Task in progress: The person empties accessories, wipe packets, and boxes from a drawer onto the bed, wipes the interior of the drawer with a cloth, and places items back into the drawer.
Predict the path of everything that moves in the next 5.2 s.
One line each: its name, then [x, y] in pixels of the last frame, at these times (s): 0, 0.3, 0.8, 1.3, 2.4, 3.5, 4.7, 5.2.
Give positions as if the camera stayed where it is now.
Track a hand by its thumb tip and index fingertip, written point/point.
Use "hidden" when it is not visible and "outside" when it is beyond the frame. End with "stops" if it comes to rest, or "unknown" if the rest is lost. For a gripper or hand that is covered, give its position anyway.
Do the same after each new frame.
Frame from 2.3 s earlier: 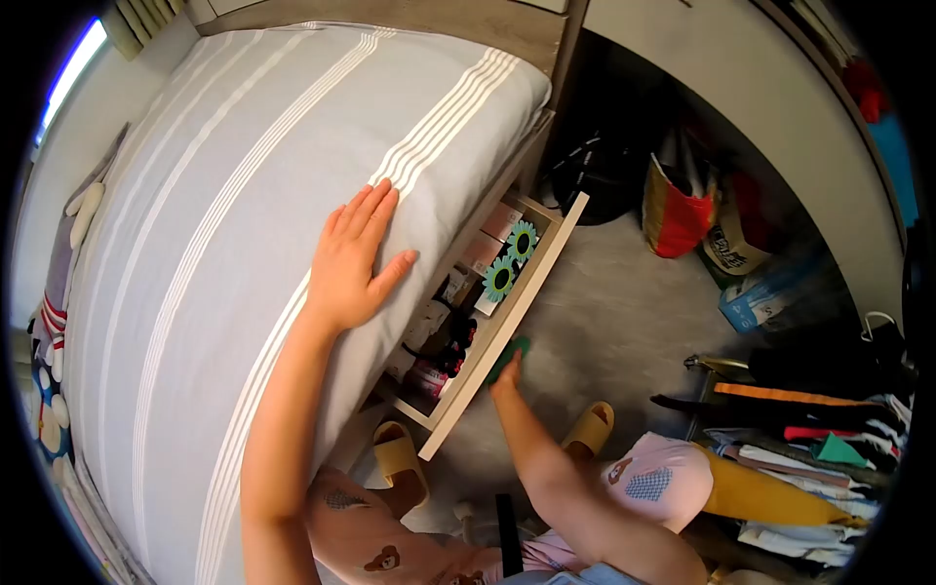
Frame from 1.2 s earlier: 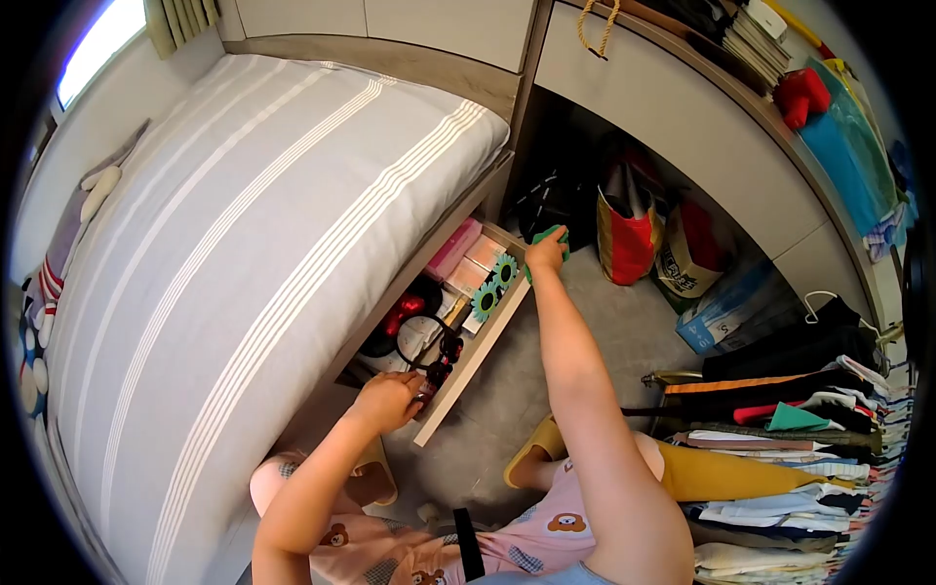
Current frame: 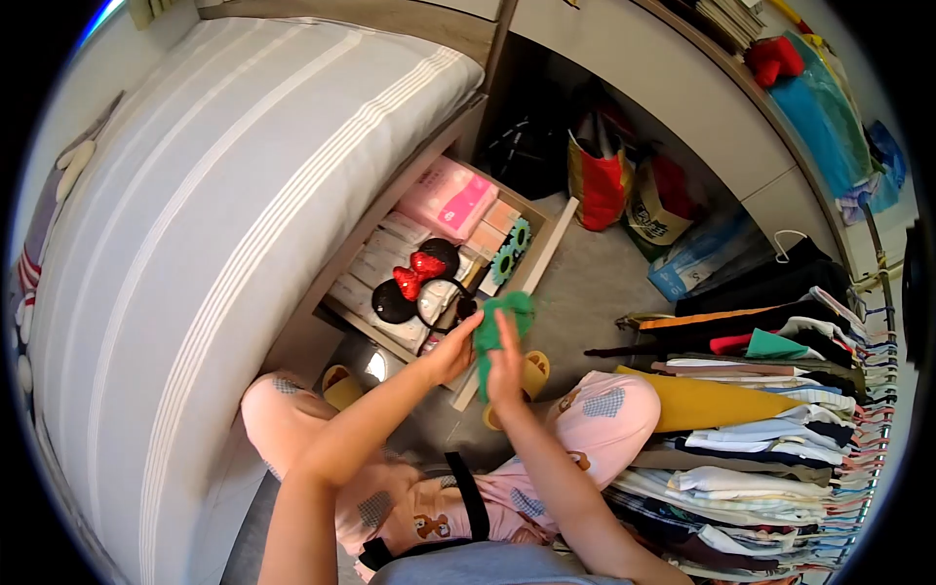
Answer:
green cloth: [502, 329] [467, 296] [529, 275] [555, 235] [448, 349] [384, 329] [261, 277] [187, 302]
left hand: [476, 311]/[494, 313] [447, 271]/[465, 270] [529, 268]/[529, 263] [546, 226]/[544, 226] [456, 373]/[446, 362] [396, 333]/[360, 331] [262, 342]/[245, 312] [306, 275]/[289, 260]
right hand: [493, 349]/[499, 310] [516, 268]/[520, 249] [546, 248]/[553, 242] [543, 246]/[549, 243] [510, 290]/[508, 272] [509, 293]/[504, 275] [507, 290]/[503, 277] [502, 287]/[496, 278]

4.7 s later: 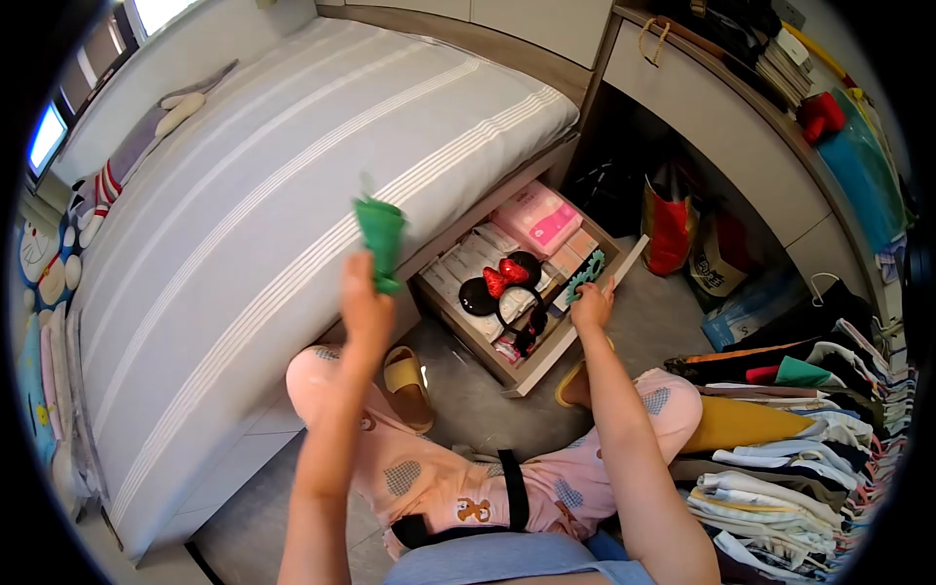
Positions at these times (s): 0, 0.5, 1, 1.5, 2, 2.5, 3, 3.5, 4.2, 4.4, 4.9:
green cloth: [380, 237] [296, 247] stops
mouse-ear headband with red bow: [503, 287] [503, 287] [513, 288] [483, 186] [352, 141] stops
teal flower sunglasses: [585, 273] [585, 273] [585, 273] [580, 281] [493, 176] [428, 135] stops
black sunglasses with red bow: [531, 331] [531, 331] [531, 331] [531, 331] [531, 331] [531, 331] [537, 324] [533, 298] [525, 343] [537, 326] [461, 204]
red-rimmed mouse-ear sunglasses: hidden hidden hidden hidden [590, 266] [590, 266] [590, 266] [591, 263] [589, 266] [592, 264] [597, 199]
small pink packet: [507, 348] [507, 348] [507, 348] [507, 348] [507, 348] [507, 348] [507, 348] [507, 348] [505, 290] [504, 268] [500, 200]
left hand: [375, 283]/[370, 253] [431, 237]/[418, 223] [502, 304]/[488, 273] [473, 201]/[450, 170] [353, 172]/[323, 185] [486, 248]/[493, 245] [534, 336]/[526, 318] [538, 312]/[532, 310] [515, 346]/[516, 345] [527, 334]/[525, 330] [487, 200]/[475, 194]
right hand: [579, 301]/[577, 290] [575, 298]/[571, 291] [573, 292]/[568, 284] [580, 283]/[580, 283] [503, 190]/[492, 172] [562, 254]/[557, 251] [586, 283]/[584, 284] [580, 287]/[574, 279] [576, 290]/[573, 280] [575, 287]/[577, 277] [617, 208]/[618, 208]

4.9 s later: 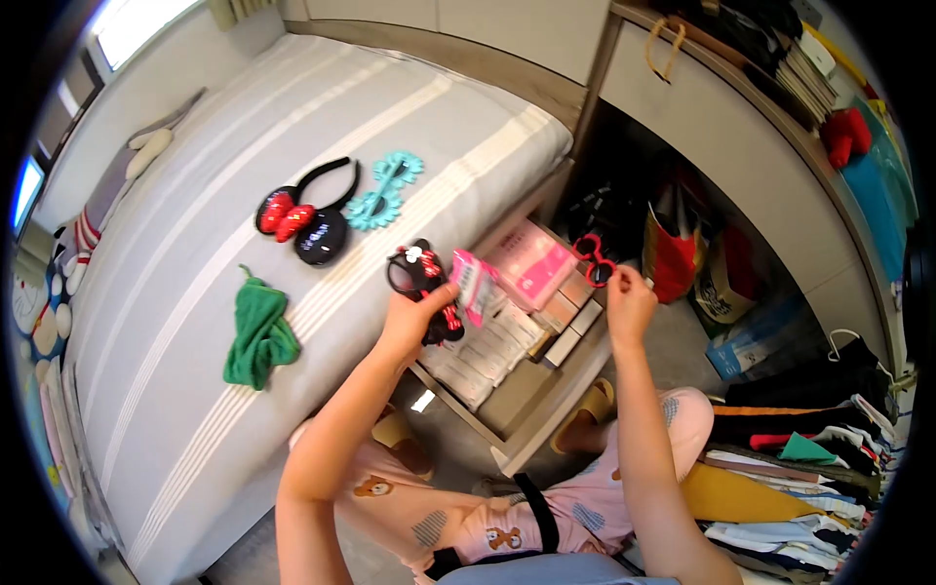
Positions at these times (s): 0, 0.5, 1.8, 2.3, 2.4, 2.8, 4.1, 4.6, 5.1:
black sunglasses with red bow: [426, 287] [269, 253] [252, 275] stops
red-rimmed mouse-ear sunglasses: [594, 260] [329, 226] stops
small pink packet: [471, 285] [283, 223] [280, 210] stops
white wipes packet: hidden hidden [503, 330] [526, 305] [534, 284] [377, 199] stops
bunch of white wipes packets: hidden hidden [482, 363] [515, 344] [520, 336] [310, 245] [267, 252] stops
bunch of white wipes packets: hidden hidden hidden hidden hidden [463, 363] [495, 352] [536, 295] [315, 259]
left hand: [454, 288]/[441, 275] [266, 242]/[265, 240] [476, 374]/[501, 357] [506, 354]/[506, 329] [506, 350]/[505, 321] [333, 258]/[265, 245] [489, 380]/[487, 363] [492, 343]/[489, 318] [352, 306]/[316, 266]
right hand: [618, 271]/[619, 270] [358, 247]/[355, 232] [502, 355]/[519, 333] [534, 312]/[536, 311] [547, 302]/[542, 298] [416, 227]/[417, 213] [496, 366]/[499, 355] [538, 308]/[558, 295] [354, 264]/[368, 222]

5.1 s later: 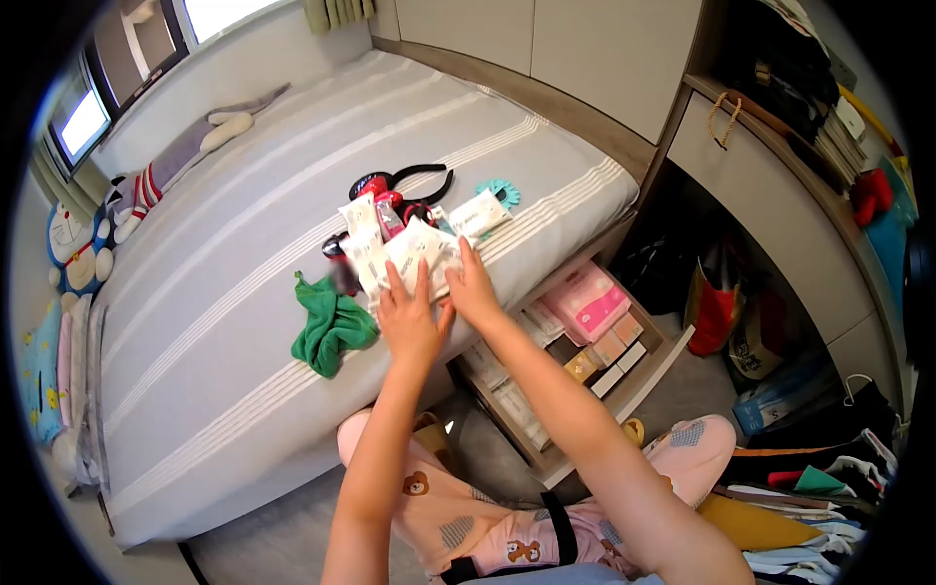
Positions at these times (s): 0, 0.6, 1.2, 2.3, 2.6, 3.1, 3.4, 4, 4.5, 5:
bunch of white wipes packets: hidden [533, 386] [531, 401] [557, 317] [389, 241] [347, 222] stops
bunch of white wipes packets: hidden [546, 377] [546, 377] [619, 335] [491, 264] [416, 231] stops
white wipes packet: hidden hidden hidden [547, 428] [547, 428] [547, 428] [547, 428] [560, 390] hidden hidden
bunch of white wipes packets: hidden hidden hidden hidden hidden hidden [515, 343] [515, 343] [514, 340] [534, 349]
left hand: [444, 305]/[421, 261] [499, 314]/[500, 301] [513, 404]/[529, 376] [553, 351]/[543, 330] [399, 263]/[377, 263] [393, 289]/[387, 268] [533, 388]/[535, 381] [526, 394]/[528, 371] [503, 368]/[509, 345] [520, 379]/[531, 358]
right hand: [446, 270]/[465, 235] [560, 349]/[559, 346] [539, 409]/[552, 366] [630, 327]/[625, 322] [497, 250]/[496, 245] [509, 297]/[502, 292] [555, 404]/[551, 397] [556, 390]/[563, 383] [527, 338]/[537, 320] [546, 367]/[544, 360]

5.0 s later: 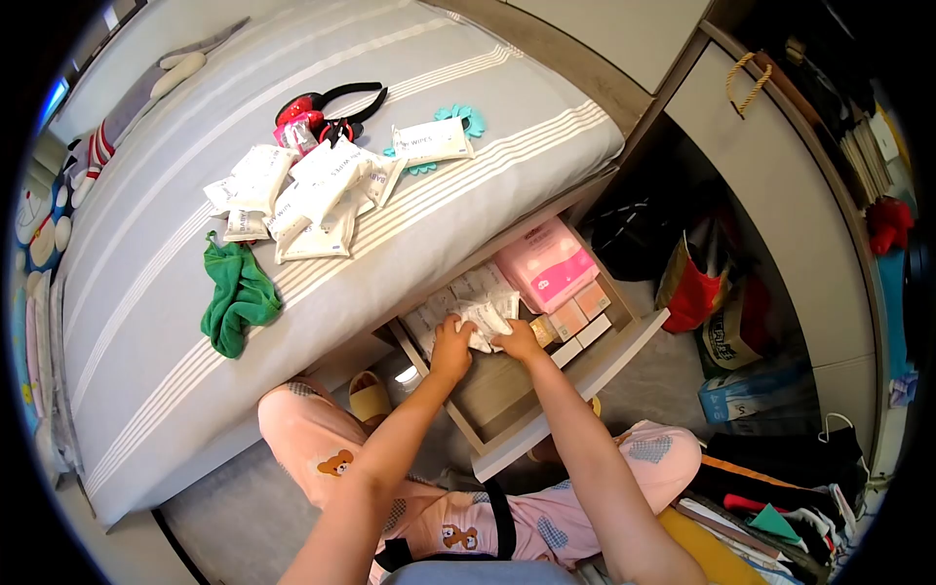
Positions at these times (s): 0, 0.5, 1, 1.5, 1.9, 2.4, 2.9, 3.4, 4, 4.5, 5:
bunch of white wipes packets: [481, 314] [455, 250] [320, 180] [317, 179] [317, 179] [317, 179] [317, 179] [317, 179] hidden hidden hidden
bunch of white wipes packets: hidden hidden hidden [457, 309] [457, 309] [464, 304] [479, 318] [502, 291] [345, 185] [335, 170] [335, 170]
bunch of white wipes packets: hidden hidden hidden hidden hidden hidden hidden hidden hidden [423, 338] [458, 324]
left hand: [461, 351]/[474, 328] [400, 327]/[408, 299] [320, 234]/[304, 201] [366, 301]/[369, 295] [463, 364]/[454, 326] [455, 336]/[443, 310] [471, 345]/[465, 340] [483, 346]/[476, 339] [330, 247]/[302, 209] [317, 219]/[291, 185] [479, 367]/[488, 354]
right hand: [493, 338]/[492, 329] [461, 274]/[463, 257] [348, 202]/[363, 154] [475, 267]/[476, 247] [480, 319]/[493, 286] [488, 309]/[489, 307] [484, 340]/[492, 344] [510, 323]/[519, 323] [338, 224]/[331, 183] [441, 233]/[440, 213] [476, 326]/[479, 307]

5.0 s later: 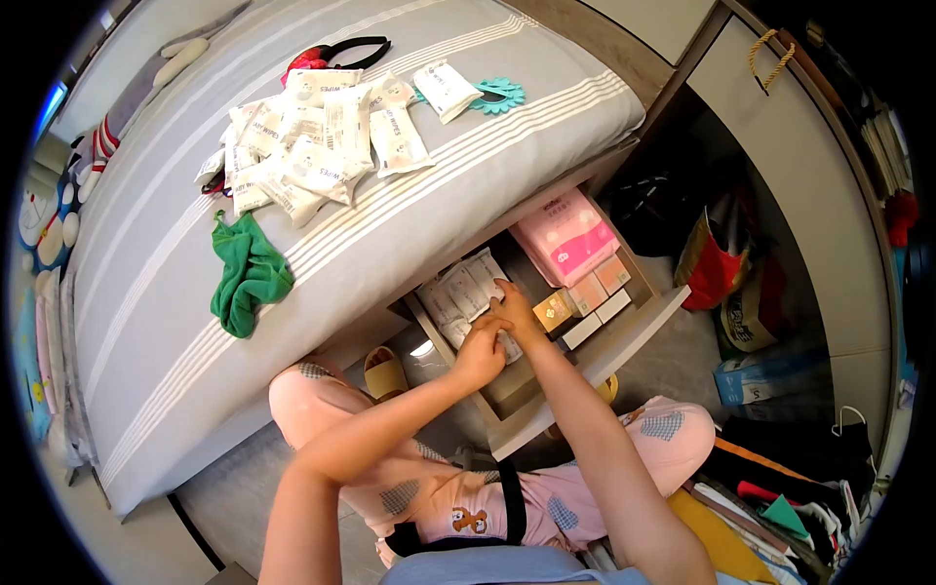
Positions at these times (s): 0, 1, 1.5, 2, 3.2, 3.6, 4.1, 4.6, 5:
bunch of white wipes packets: [475, 297] [494, 323] [416, 233] [297, 161] [320, 184] stops
bunch of white wipes packets: hidden hidden hidden hidden [445, 303] [459, 288] [464, 297] [477, 334] [510, 314]
bunch of white wipes packets: hidden hidden hidden hidden [485, 294] [499, 315] [497, 354] [510, 313] [565, 289]
left hand: [497, 342]/[506, 328] [492, 315]/[487, 308] [410, 238]/[362, 192] [307, 208]/[273, 178] [493, 335]/[483, 318] [481, 297]/[432, 292] [479, 298]/[449, 303] [504, 342]/[459, 332] [514, 337]/[497, 323]
right hand: [493, 299]/[496, 279] [498, 322]/[492, 313] [452, 234]/[450, 188] [306, 185]/[316, 135] [485, 322]/[481, 291] [501, 323]/[498, 303] [511, 363]/[522, 336] [508, 323]/[526, 298] [554, 288]/[574, 275]

